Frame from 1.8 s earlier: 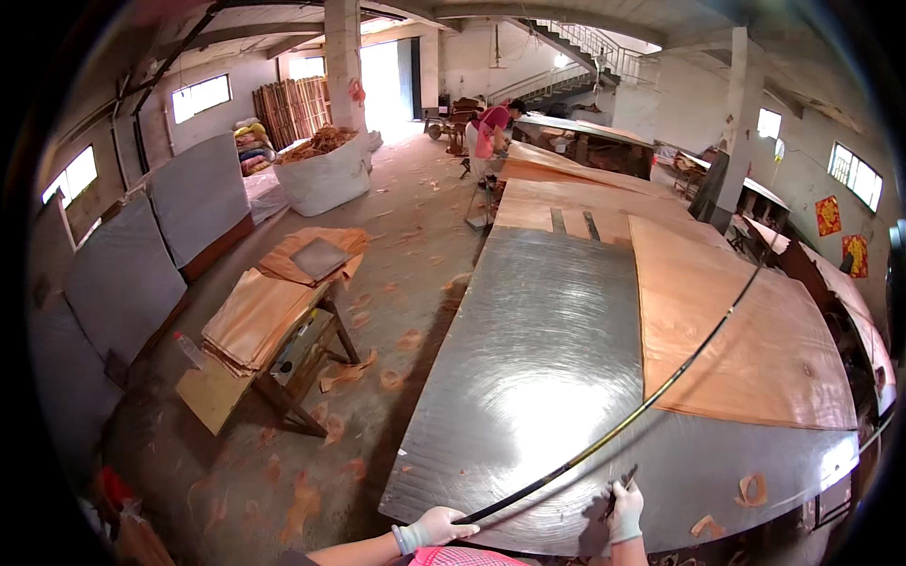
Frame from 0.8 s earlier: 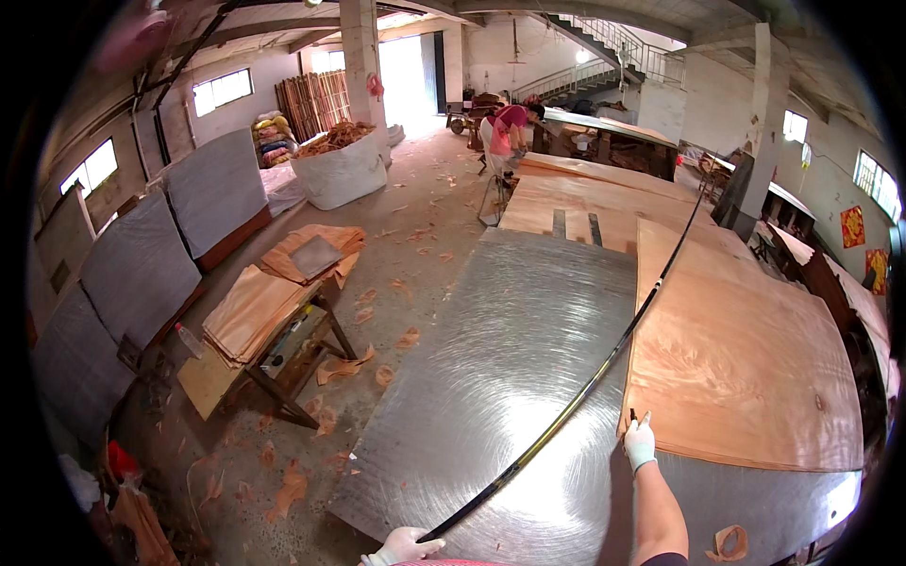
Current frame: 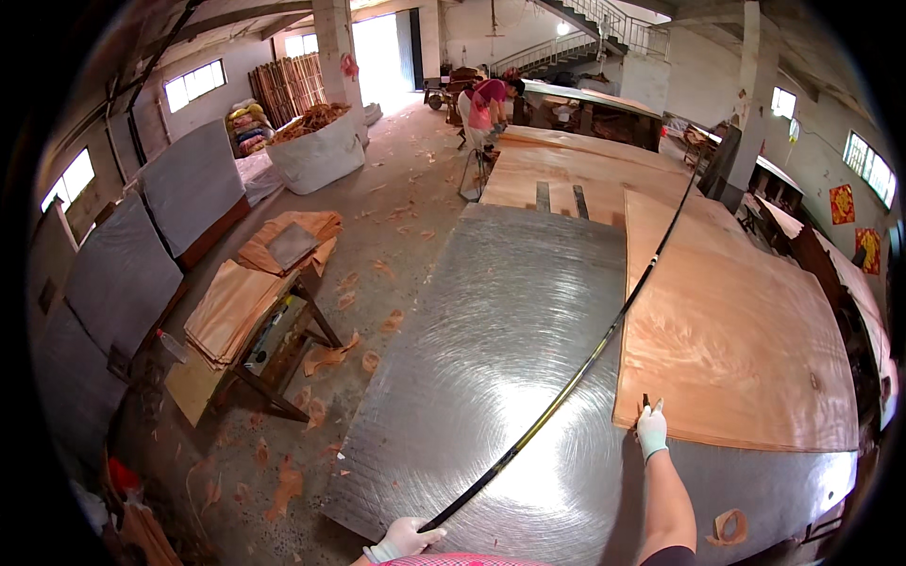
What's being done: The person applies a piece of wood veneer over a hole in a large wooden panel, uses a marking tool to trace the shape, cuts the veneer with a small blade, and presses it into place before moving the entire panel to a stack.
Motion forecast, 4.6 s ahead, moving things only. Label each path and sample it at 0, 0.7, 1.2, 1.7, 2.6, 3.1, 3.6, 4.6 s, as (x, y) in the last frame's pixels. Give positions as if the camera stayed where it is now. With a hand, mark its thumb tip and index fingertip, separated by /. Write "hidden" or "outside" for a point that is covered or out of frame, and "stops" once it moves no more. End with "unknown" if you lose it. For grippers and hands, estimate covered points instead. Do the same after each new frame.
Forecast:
long black pole: (613, 328) (608, 340) (611, 334) (596, 334) (585, 338) (605, 388) (579, 461) (453, 451)
small black blade: (646, 402) (620, 417) (643, 392) (651, 396) (680, 404) outside outside (278, 487)
large veneer sheet: (729, 328) (729, 328) (732, 326) (727, 331) (741, 333) (700, 393) (632, 456) (626, 388)
left hand: (443, 533)/(439, 538) (438, 530)/(432, 540) (439, 530)/(431, 539) (435, 531)/(428, 541) (426, 525)/(419, 534) (404, 515)/(392, 522) (358, 506)/(344, 520) (233, 390)/(237, 391)
right hand: (646, 408)/(661, 400) (624, 421)/(641, 405) (640, 398)/(659, 383) (641, 398)/(636, 403) (677, 401)/(676, 396) outside/(559, 561) outside/(403, 559) (273, 491)/(278, 484)

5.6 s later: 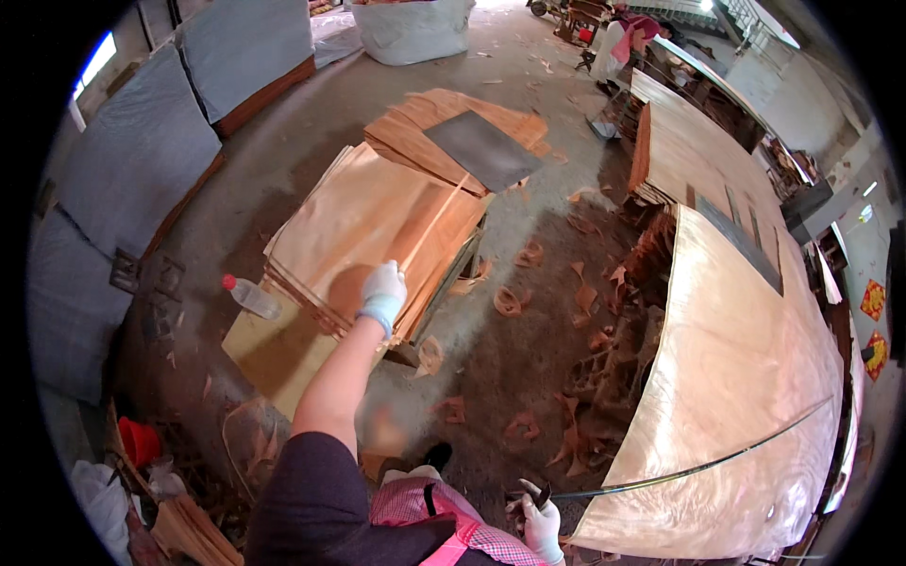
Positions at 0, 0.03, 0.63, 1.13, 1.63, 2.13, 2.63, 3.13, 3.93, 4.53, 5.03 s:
small black blade: (542, 497) (542, 496) (564, 532) outside outside outside outside (761, 529) (771, 503) (761, 509) (767, 504)
small rectangular veneer sheet: (379, 231) (381, 229) (477, 303) (816, 322) (779, 461) (772, 479) (769, 474) (771, 478) (771, 481) (774, 474) (775, 475)
left hand: (402, 277)/(396, 273) (401, 280)/(397, 276) (515, 220)/(519, 191) (804, 412)/(816, 405) (760, 493)/(768, 491) (745, 509)/(750, 507) (741, 508)/(737, 507) (739, 515)/(742, 510) (735, 534)/(735, 526) (755, 502)/(756, 498) (759, 513)/(762, 509)
right hand: (527, 495)/(522, 484) (527, 495)/(521, 484) (557, 531)/(555, 516) outside outside outside outside (761, 527)/(759, 524) (773, 501)/(766, 502) (764, 501)/(760, 502) (775, 492)/(768, 496)

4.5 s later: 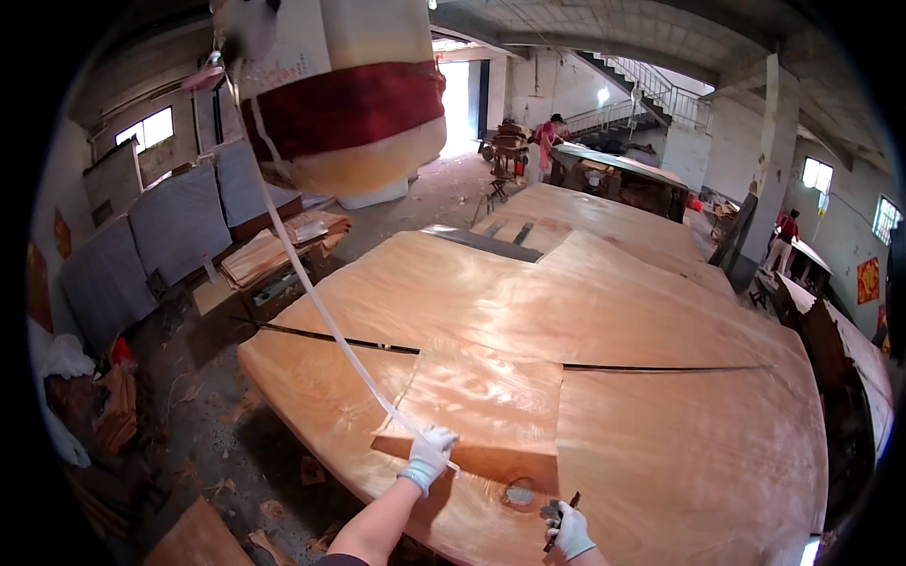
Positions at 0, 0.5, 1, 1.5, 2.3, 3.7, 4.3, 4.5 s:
small black blade: (563, 518) (567, 505) (570, 485) (581, 485) (564, 499) (497, 475) (520, 473) (540, 492)
small rectangular veneer sheet: (478, 405) (489, 412) (484, 410) (492, 409) (488, 437) stops
left hand: (453, 448)/(457, 443) (465, 470)/(472, 465) (461, 464)/(469, 460) (459, 462)/(467, 456) (488, 491)/(476, 466) (493, 490)/(458, 461) (490, 497)/(500, 474) (486, 495)/(501, 473)
right hand: (562, 502)/(553, 503) (577, 482)/(562, 489) (562, 467)/(556, 477) (578, 460)/(576, 473) (551, 502)/(557, 496) (526, 477)/(501, 474) (546, 479)/(523, 467) (554, 519)/(545, 487)

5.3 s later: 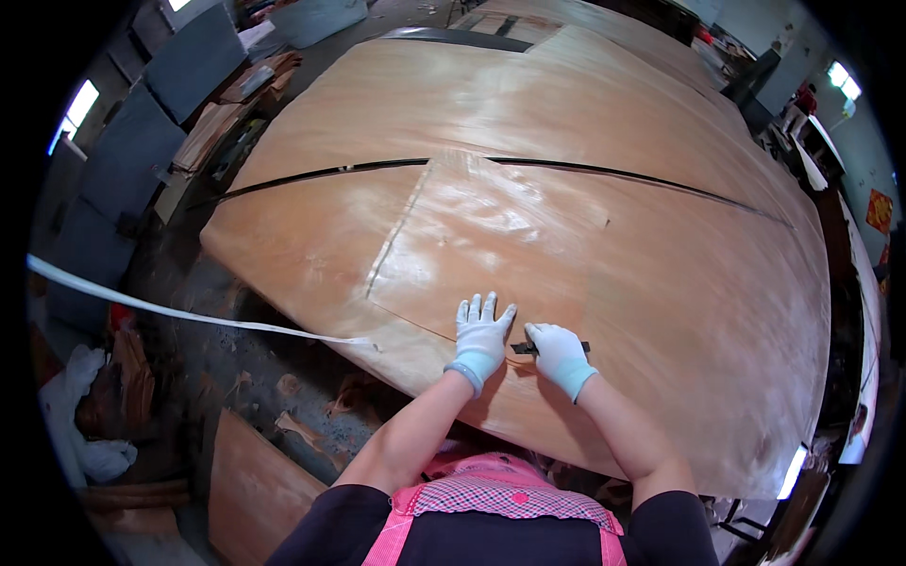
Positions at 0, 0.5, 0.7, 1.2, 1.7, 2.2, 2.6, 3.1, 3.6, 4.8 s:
small black blade: (529, 348) (531, 346) (532, 351) (532, 347) (470, 307) (442, 362) (489, 410) (507, 397) (525, 342) (556, 329)
small rectangular veneer sheet: (484, 258) (488, 249) (476, 227) (367, 225) (365, 241) stops
long white perforated tape: (191, 316) (191, 316) (191, 316) (191, 316) (191, 316) (301, 126) (241, 140) (213, 382) stops
short white tape strip: hidden hidden hidden hidden hidden hidden hidden (477, 394) (460, 366) (488, 334)
left hand: (499, 332)/(507, 302) (431, 301)/(438, 293) (402, 257)/(415, 247) (318, 313)/(321, 304) (349, 362)/(339, 347) (341, 358)/(334, 342) (440, 357)/(436, 345) (469, 394)/(474, 393) (457, 379)/(464, 386) (482, 365)/(473, 372)
right hand: (539, 343)/(528, 324) (543, 344)/(531, 330) (543, 351)/(533, 338) (541, 345)/(531, 333) (446, 333)/(437, 295) (413, 366)/(418, 359) (471, 411)/(463, 403) (495, 398)/(486, 377) (531, 343)/(518, 325) (516, 354)/(490, 339)

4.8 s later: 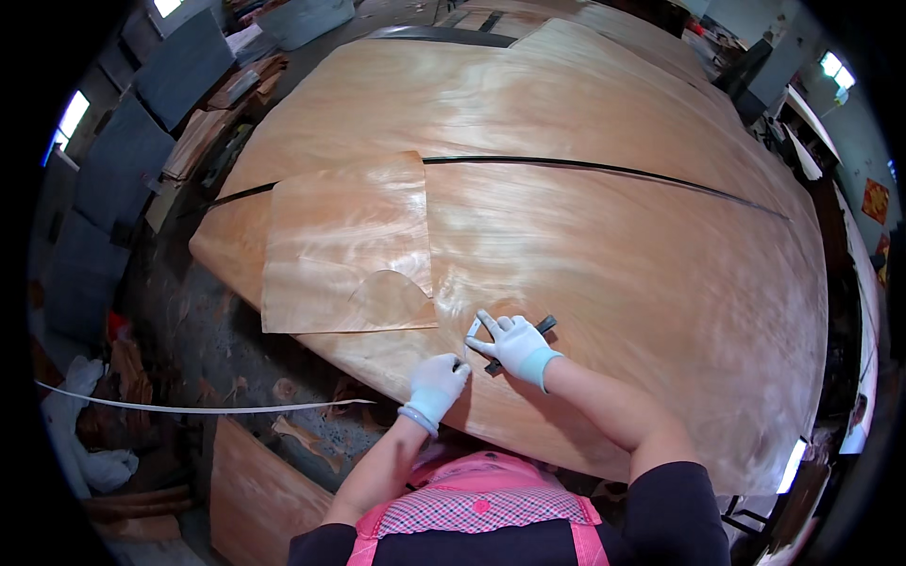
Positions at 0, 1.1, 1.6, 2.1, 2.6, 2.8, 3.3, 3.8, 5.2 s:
small black blade: (539, 330) (576, 342) (530, 371) (561, 396) (564, 391) (557, 389) (543, 408) (349, 360) (199, 239)
small rectangular veneer sheet: (350, 248) (350, 248) (350, 248) (350, 248) (350, 248) (350, 248) (350, 248) (350, 248) (117, 304)
short white tape strip: (470, 337) (517, 337) (497, 363) (522, 359) (547, 354) (546, 356) (544, 359) hidden hidden
left hand: (465, 367)/(457, 374) (518, 338)/(503, 338) (492, 373)/(493, 384) (452, 376)/(439, 384) (542, 362)/(544, 372) (542, 362)/(536, 378) (446, 449)/(438, 470) (345, 419)/(358, 426) (105, 315)/(108, 313)
right hand: (500, 356)/(473, 341) (536, 343)/(527, 314) (532, 378)/(517, 342) (516, 400)/(491, 375) (570, 396)/(558, 368) (566, 389)/(549, 357) (550, 410)/(526, 384) (347, 365)/(337, 332) (191, 235)/(202, 220)

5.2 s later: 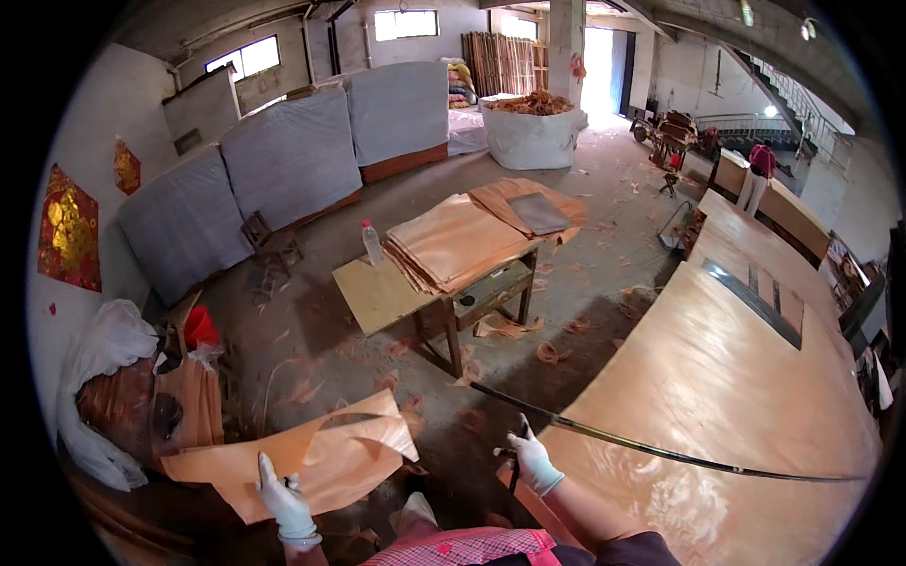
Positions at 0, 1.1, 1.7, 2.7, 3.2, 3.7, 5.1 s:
long black pole: (679, 457) (679, 457) (679, 457) (638, 333) (620, 337) (589, 347) (201, 559)
small black blade: (520, 446) (594, 347) (662, 275) (639, 430) (568, 403) (613, 365) outside
large veneer sheet: (722, 432) (722, 432) (722, 432) (760, 392) (750, 418) (750, 397) outside
small rectangular veneer sheet: (304, 460) (448, 258) hidden hidden hidden hidden hidden
left hand: (264, 460)/(270, 454) (426, 219)/(431, 227) (593, 288)/(601, 277) (616, 321)/(612, 327) (618, 338)/(611, 342) (569, 324)/(566, 325) (498, 549)/outside
right hand: (510, 436)/(523, 415) (588, 340)/(595, 340) (654, 273)/(667, 271) (661, 443)/(656, 436) (580, 416)/(577, 406) (623, 361)/(612, 356) outside

